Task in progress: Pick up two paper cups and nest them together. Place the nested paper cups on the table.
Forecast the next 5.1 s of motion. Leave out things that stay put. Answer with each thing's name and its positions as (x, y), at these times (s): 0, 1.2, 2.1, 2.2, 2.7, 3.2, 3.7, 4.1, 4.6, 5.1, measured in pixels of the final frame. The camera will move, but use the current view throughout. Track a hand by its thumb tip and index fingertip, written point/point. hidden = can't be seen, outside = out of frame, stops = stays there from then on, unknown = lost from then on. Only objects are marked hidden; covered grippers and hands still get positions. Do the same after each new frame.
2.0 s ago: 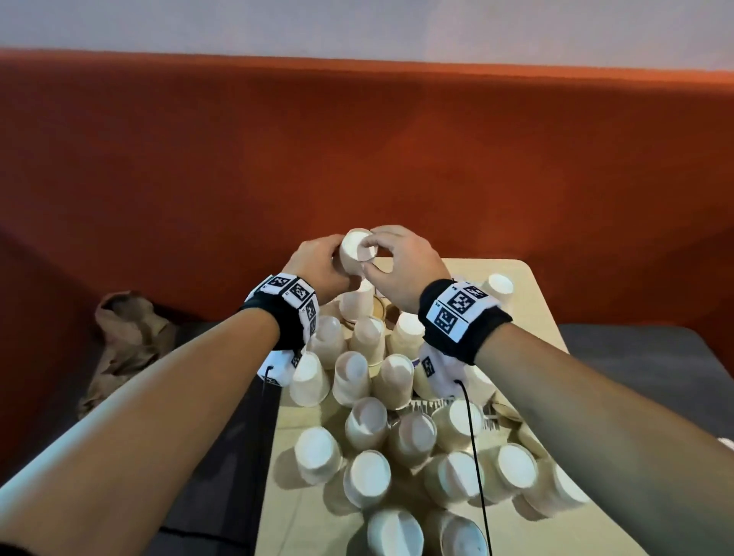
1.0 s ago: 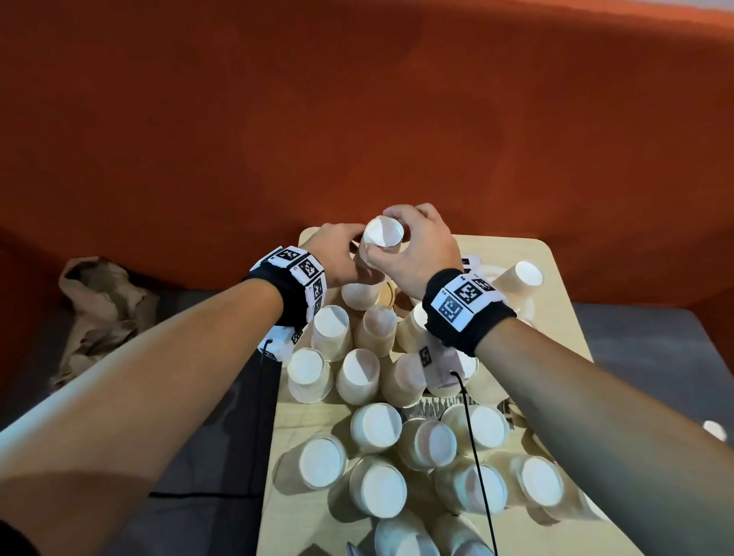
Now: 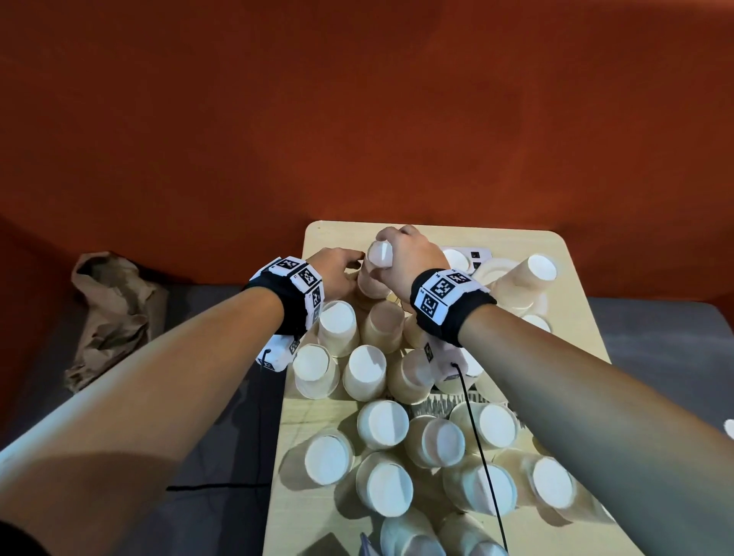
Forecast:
white paper cup: (314, 369) (315, 370) (290, 327) (313, 327) (417, 353) (445, 345) (489, 340) (510, 321) hidden hidden
white paper cup: (337, 327) (334, 323) (386, 299) (416, 304) (508, 334) (509, 337) (521, 345) (542, 324) (614, 270) (569, 268)
left hand: (356, 279)/(368, 265) (322, 401)/(311, 360) (314, 367)/(272, 299) (335, 371)/(289, 309) (447, 381)/(409, 336) (497, 392)/(445, 291) (563, 405)/(487, 283) (520, 365)/(504, 289) (511, 331)/(511, 273) (490, 320)/(491, 271)
right hand: (369, 267)/(378, 237) (334, 338)/(319, 294) (411, 288)/(425, 257) (455, 288)/(469, 276) (558, 322)/(563, 326) (562, 319)/(555, 326) (568, 321)/(562, 329) (594, 327)/(617, 314) (619, 273)/(638, 265) (570, 264)/(583, 257)

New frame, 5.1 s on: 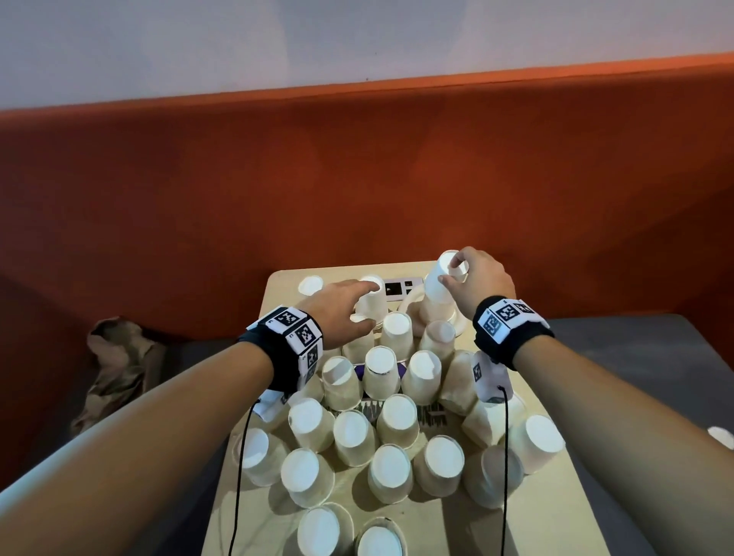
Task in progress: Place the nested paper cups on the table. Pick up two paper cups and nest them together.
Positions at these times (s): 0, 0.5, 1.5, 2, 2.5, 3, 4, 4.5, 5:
white paper cup: (445, 276) (438, 296) (444, 290) stops
white paper cup: (380, 541) (380, 541) (380, 541) (383, 539) (398, 531) (446, 470) (465, 434) (463, 432) (445, 425)
left hand: (375, 320)/(378, 283) (379, 320)/(380, 286) (415, 446)/(422, 419) outside/(401, 527) outside/(411, 520) (458, 503)/(454, 438) (474, 459)/(467, 402) (471, 456)/(464, 398) (449, 438)/(446, 382)
right hand: (445, 273)/(455, 266) (439, 292)/(445, 284) (453, 437)/(448, 424) (498, 490)/(478, 445) (508, 498)/(492, 431) (512, 493)/(522, 449) (512, 488)/(532, 433) (503, 502)/(530, 452) (479, 504)/(497, 462)

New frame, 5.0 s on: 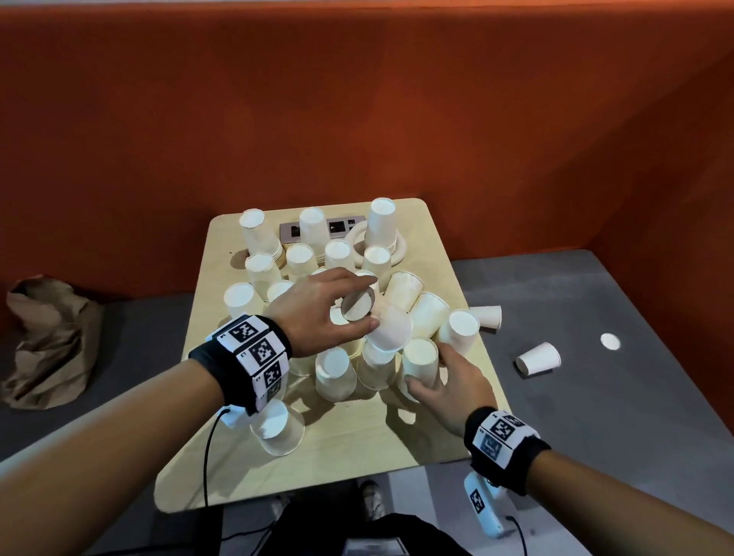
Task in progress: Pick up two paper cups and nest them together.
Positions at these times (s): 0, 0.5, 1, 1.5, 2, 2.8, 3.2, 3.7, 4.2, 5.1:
white paper cup: (376, 316) (332, 253) (286, 229) (235, 179) (268, 173) (307, 205) (307, 224) stops
white paper cup: (419, 367) (377, 280) (301, 244) (239, 186) (243, 170) hidden hidden hidden hidden hidden
white paper cup: (376, 363) (376, 363) (376, 363) (376, 363) (376, 363) (376, 363) (376, 363) (376, 363) (376, 363) (393, 299)
left hand: (375, 318)/(375, 278) (317, 220)/(314, 195) (290, 212)/(267, 185) (250, 182)/(217, 152) (265, 178)/(242, 132) (259, 233)/(271, 219) (255, 242)/(265, 229) (244, 243)/(256, 230) (298, 297)/(308, 281) (398, 335)/(392, 294)
right hand: (407, 380)/(423, 350) (369, 308)/(387, 255) (297, 271)/(323, 202) (273, 223)/(295, 175) (255, 194)/(276, 156) (295, 210)/(316, 189) (302, 216)/(313, 213) (304, 219)/(309, 217) (350, 319)/(349, 303) (411, 309)/(406, 268)

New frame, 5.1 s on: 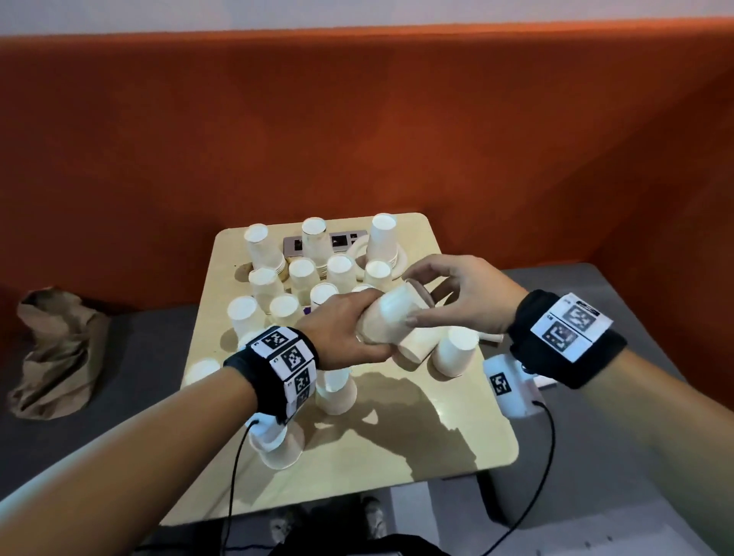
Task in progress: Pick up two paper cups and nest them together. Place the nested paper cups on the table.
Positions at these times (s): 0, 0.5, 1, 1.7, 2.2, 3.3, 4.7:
white paper cup: (392, 313) (386, 307) (364, 293) (250, 264) (185, 245) hidden hidden
white paper cup: (454, 350) (454, 348) (448, 315) (301, 238) (196, 230) (234, 212) (259, 242)
left hand: (396, 349)/(391, 308) (391, 341)/(377, 291) (372, 325)/(352, 286) (252, 287)/(237, 254) (193, 250)/(181, 201) (209, 260)/(201, 224) (228, 307)/(235, 303)
right hand: (409, 324)/(405, 283) (454, 363)/(454, 307) (449, 318)/(455, 288) (334, 252)/(328, 216) (226, 236)/(228, 201) (240, 215)/(246, 196) (267, 293)/(265, 281)

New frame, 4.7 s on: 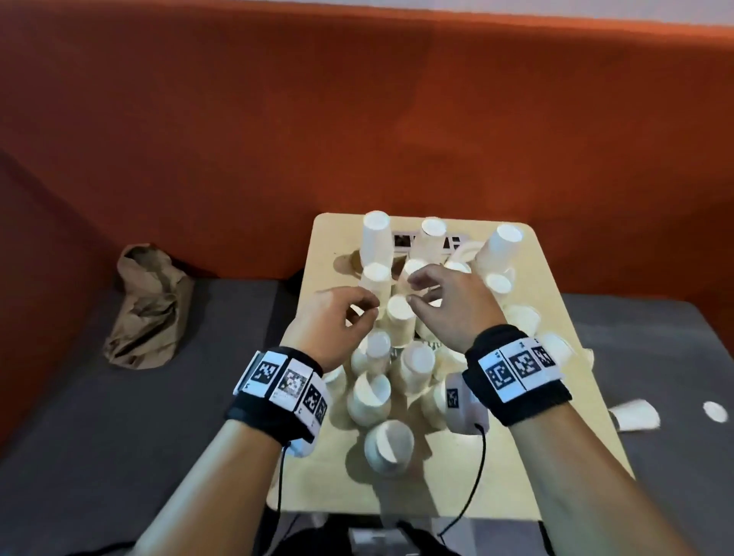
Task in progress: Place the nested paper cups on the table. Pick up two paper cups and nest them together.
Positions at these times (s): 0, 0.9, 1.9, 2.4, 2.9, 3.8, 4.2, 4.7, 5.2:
white paper cup: (389, 446) (389, 446) (412, 430) (373, 361) (388, 371) (370, 314) (360, 258) hidden hidden
white paper cup: (438, 404) (446, 401) (454, 407) (479, 331) (450, 332) (410, 295) (402, 256) (393, 195) (384, 216)
left hand: (374, 307)/(379, 304) (358, 449)/(388, 419) (439, 475)/(404, 431) (406, 418)/(366, 384) (407, 407)/(383, 373) (384, 301)/(412, 313) (395, 276)/(379, 243) (352, 216)/(337, 191) (356, 246)/(367, 202)
right hand: (409, 297)/(406, 284) (466, 415)/(455, 396) (452, 423)/(458, 383) (518, 330)/(523, 309) (490, 337)/(476, 322) (448, 345)/(471, 271) (424, 262)/(447, 236) (384, 203)/(411, 179) (372, 221)/(384, 200)

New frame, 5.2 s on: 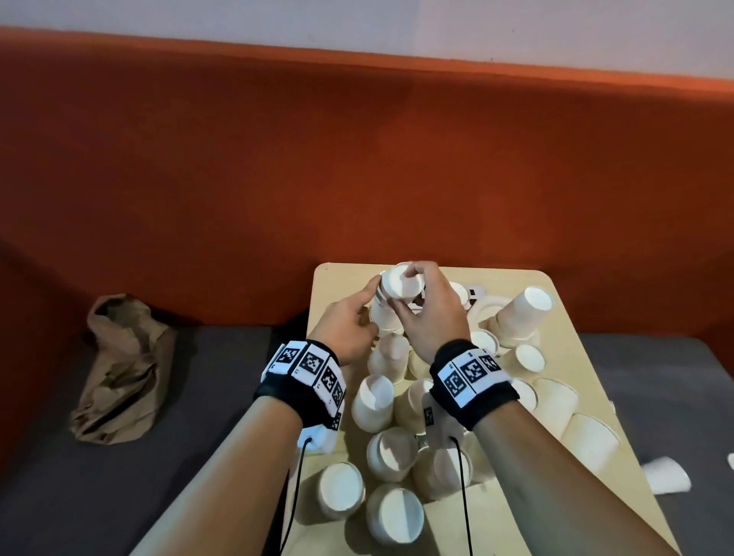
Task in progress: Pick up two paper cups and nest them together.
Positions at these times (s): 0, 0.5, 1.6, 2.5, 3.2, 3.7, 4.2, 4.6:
white paper cup: (400, 284) (390, 297) (386, 291) stops
white paper cup: (588, 444) (588, 444) (588, 444) (573, 444) (567, 431) (547, 469) (500, 451) (493, 444)
white paper cup: (554, 405) (554, 405) (554, 405) (554, 405) (554, 405) (554, 405) (566, 423) (547, 415)
left hand: (372, 325)/(383, 273) (380, 336)/(383, 298) (422, 356)/(426, 303) (563, 518)/(573, 452) (550, 506)/(557, 440) outside/(569, 475) (563, 550)/(503, 487) (556, 538)/(496, 473)
right hand: (391, 298)/(406, 277) (388, 310)/(394, 290) (429, 344)/(424, 315) (580, 501)/(610, 436) (575, 480)/(606, 427) (661, 532)/(599, 507) (577, 450)/(590, 416) (551, 458)/(562, 412)

